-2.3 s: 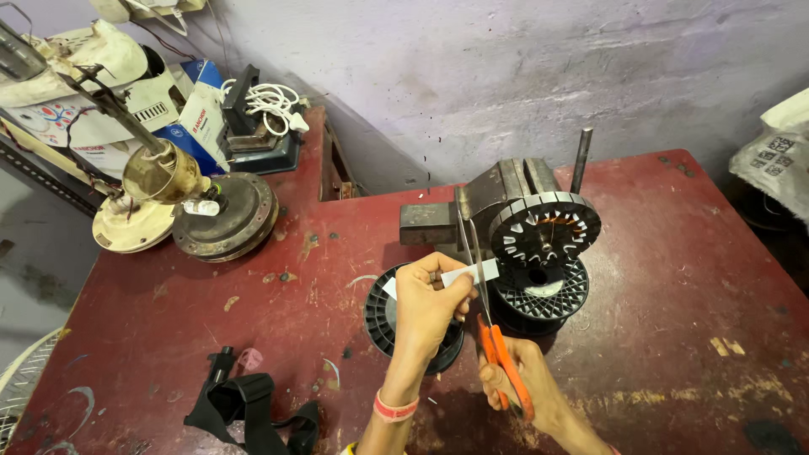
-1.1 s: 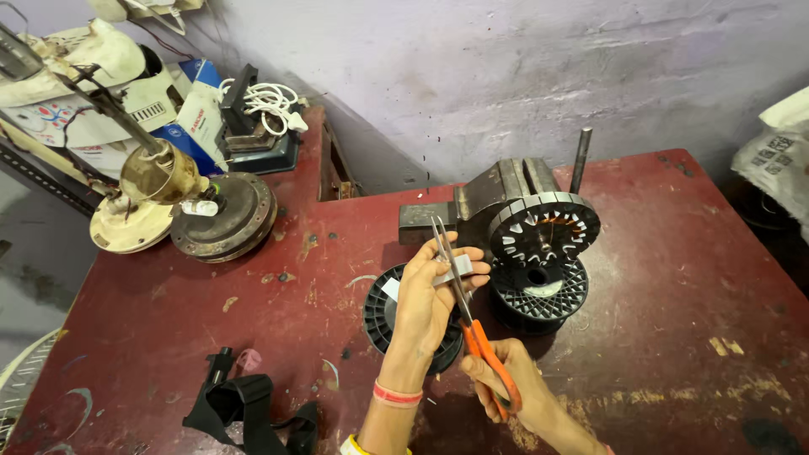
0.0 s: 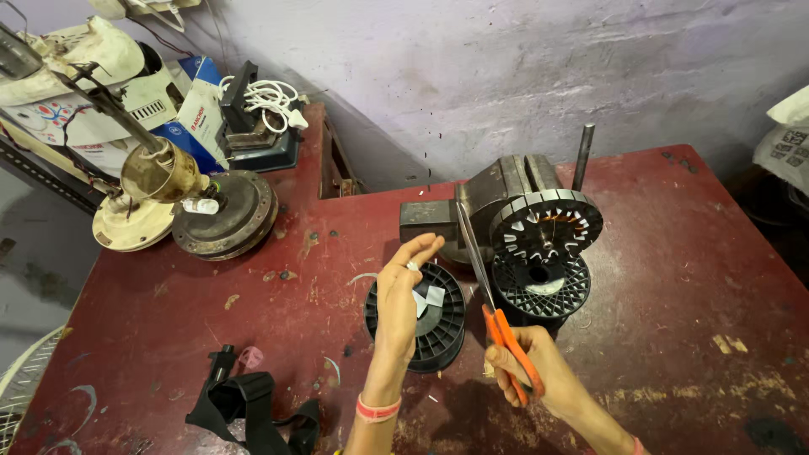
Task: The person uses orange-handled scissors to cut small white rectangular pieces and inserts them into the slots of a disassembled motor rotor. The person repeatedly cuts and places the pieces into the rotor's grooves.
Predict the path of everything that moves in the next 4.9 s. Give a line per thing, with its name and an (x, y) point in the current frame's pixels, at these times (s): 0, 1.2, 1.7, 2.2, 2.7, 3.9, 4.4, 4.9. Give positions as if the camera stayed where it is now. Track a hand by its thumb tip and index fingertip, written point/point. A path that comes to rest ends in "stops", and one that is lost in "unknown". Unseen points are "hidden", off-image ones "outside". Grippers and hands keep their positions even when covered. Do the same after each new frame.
orange-handled scissors: (493, 313) (503, 279) (488, 323) (487, 322) (486, 328) (471, 333) (503, 323) (521, 335)
white insulation paper piece: hidden (458, 273) (467, 261) (468, 267) (465, 267) (444, 278) (426, 277) (433, 296)
left hand: (416, 275)/(433, 237) (441, 275)/(445, 278) (453, 262)/(453, 266) (455, 270)/(455, 271) (453, 268)/(453, 271) (446, 277)/(463, 245) (422, 258)/(434, 243) (420, 261)/(428, 240)
right hand: (489, 347)/(496, 368) (484, 315)/(483, 316) (483, 364)/(483, 359) (479, 365)/(488, 362) (480, 370)/(490, 375) (464, 376)/(481, 392) (505, 368)/(503, 372) (542, 379)/(544, 381)

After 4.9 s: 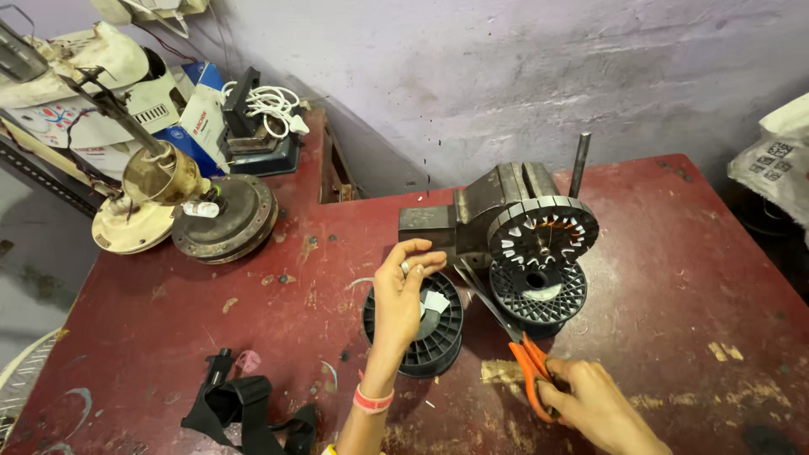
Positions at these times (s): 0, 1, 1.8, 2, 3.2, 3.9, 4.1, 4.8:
white insulation paper piece: (432, 301) (438, 302) hidden hidden (576, 212) (570, 220) stops
left hand: (419, 266)/(427, 245) (435, 304)/(429, 294) (445, 253)/(429, 251) (526, 189)/(519, 181) (553, 215)/(559, 195) (568, 233)/(569, 208) (568, 233)/(565, 209) (562, 226)/(561, 207)
right hand: (541, 385)/(542, 387) (525, 374)/(535, 365) (548, 302)/(545, 295) (610, 186)/(607, 182) (589, 212)/(588, 203) (580, 224)/(582, 216) (581, 221)/(582, 210) (577, 227)/(582, 206)

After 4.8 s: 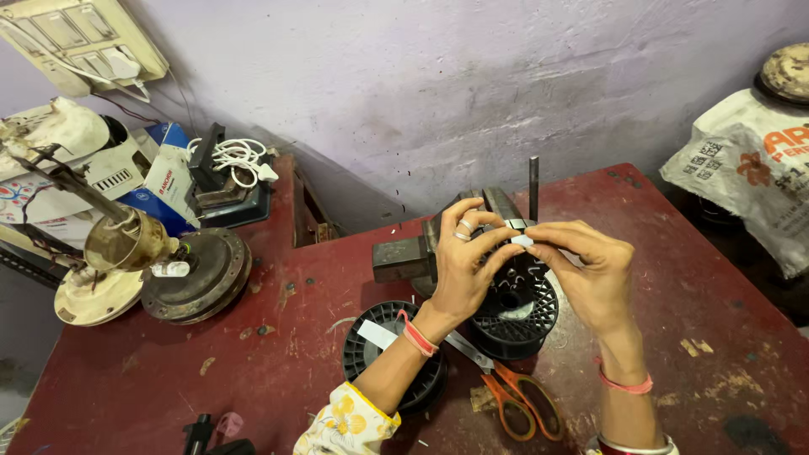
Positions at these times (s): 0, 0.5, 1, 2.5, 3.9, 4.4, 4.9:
white insulation paper piece: (522, 240) (524, 245) (531, 240) (538, 242) (533, 242) stops
left hand: (517, 248)/(513, 231) (520, 250)/(518, 236) (519, 247)/(516, 226) (512, 241)/(502, 203) (512, 243)/(510, 221) stops
right hand: (531, 247)/(532, 228) (534, 251)/(533, 233) (543, 247)/(541, 233) (550, 245)/(550, 239) (541, 247)/(544, 241) stops

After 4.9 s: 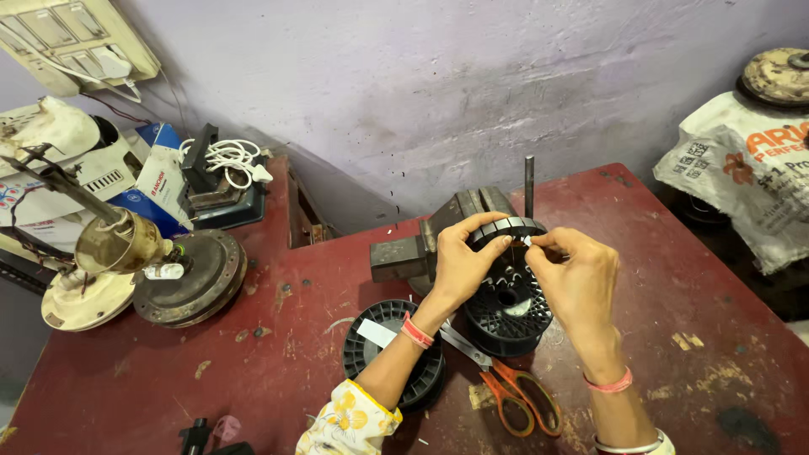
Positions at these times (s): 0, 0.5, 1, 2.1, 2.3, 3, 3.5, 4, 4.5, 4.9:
white insulation paper piece: (527, 240) (527, 240) (530, 242) (515, 236) (496, 225) (468, 208) (470, 212) stops
left hand: (508, 240)/(507, 219) (507, 239)/(507, 219) (509, 240)/(506, 221) (512, 243)/(513, 236) (494, 227)/(492, 225) (465, 212)/(469, 209) (465, 213)/(468, 214) stops
right hand: (534, 245)/(538, 236) (536, 245)/(537, 235) (541, 241)/(538, 236) (527, 241)/(525, 237) (529, 263)/(529, 257) (520, 414)/(530, 381) (521, 416)/(543, 377) (519, 415)/(532, 369) (521, 415)/(533, 363) (522, 412)/(525, 368)

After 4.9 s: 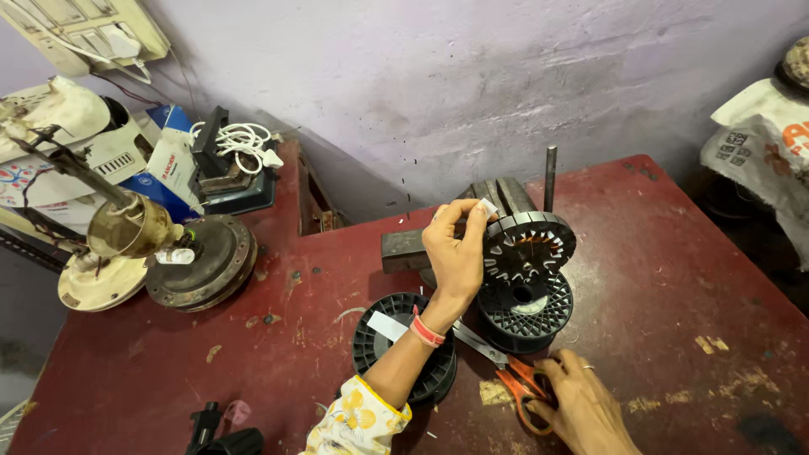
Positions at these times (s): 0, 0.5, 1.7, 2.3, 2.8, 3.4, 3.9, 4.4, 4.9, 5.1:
orange-handled scissors: (503, 361) (504, 363) (537, 295) (523, 285) (522, 286) (524, 287) (533, 296) (566, 389) (559, 384) (559, 384)
white insulation paper piece: (488, 206) (488, 206) (503, 228) (505, 232) (504, 233) (507, 234) (506, 238) (494, 209) (538, 236) (549, 245)
left hand: (482, 207)/(487, 207) (481, 207)/(486, 209) (497, 221)/(504, 231) (496, 225)/(505, 238) (494, 227)/(496, 243) (496, 229)/(499, 244) (495, 230)/(500, 242) (486, 210)/(492, 205) (525, 237)/(537, 226) (536, 241)/(546, 233)
right hand: (535, 408)/(539, 364) (537, 405)/(545, 393) (516, 342)/(547, 320) (496, 326)/(535, 321) (495, 330)/(530, 328) (499, 324)/(528, 326) (510, 330)/(528, 320) (623, 400)/(598, 365) (588, 273)/(577, 253) (564, 250)/(548, 234)

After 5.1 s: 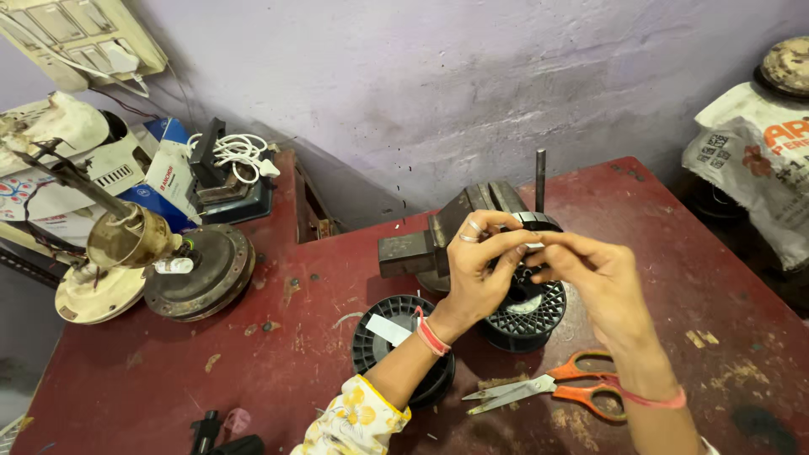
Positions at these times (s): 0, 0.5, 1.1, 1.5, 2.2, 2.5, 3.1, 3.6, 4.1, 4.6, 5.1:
white insulation paper piece: (535, 245) (524, 241) (535, 244) (535, 246) (537, 245) (539, 245) (554, 236) (543, 237) stops
left hand: (522, 242)/(531, 234) (519, 240)/(528, 228) (525, 244)/(526, 231) (528, 245)/(525, 239) (527, 244)/(527, 240) (527, 243)/(528, 235) (514, 235)/(510, 223) (525, 240)/(510, 194) (523, 242)/(508, 195) (521, 240)/(511, 208) (520, 239)/(509, 208)
right hand: (550, 250)/(535, 235) (534, 244)/(516, 238) (540, 251)/(540, 238) (537, 252)/(537, 241) (535, 252)/(538, 240) (542, 252)/(543, 232) (568, 238)/(565, 233) (555, 239)/(556, 239) (550, 234)/(555, 236) (550, 233)/(549, 239) (556, 237)/(556, 228)

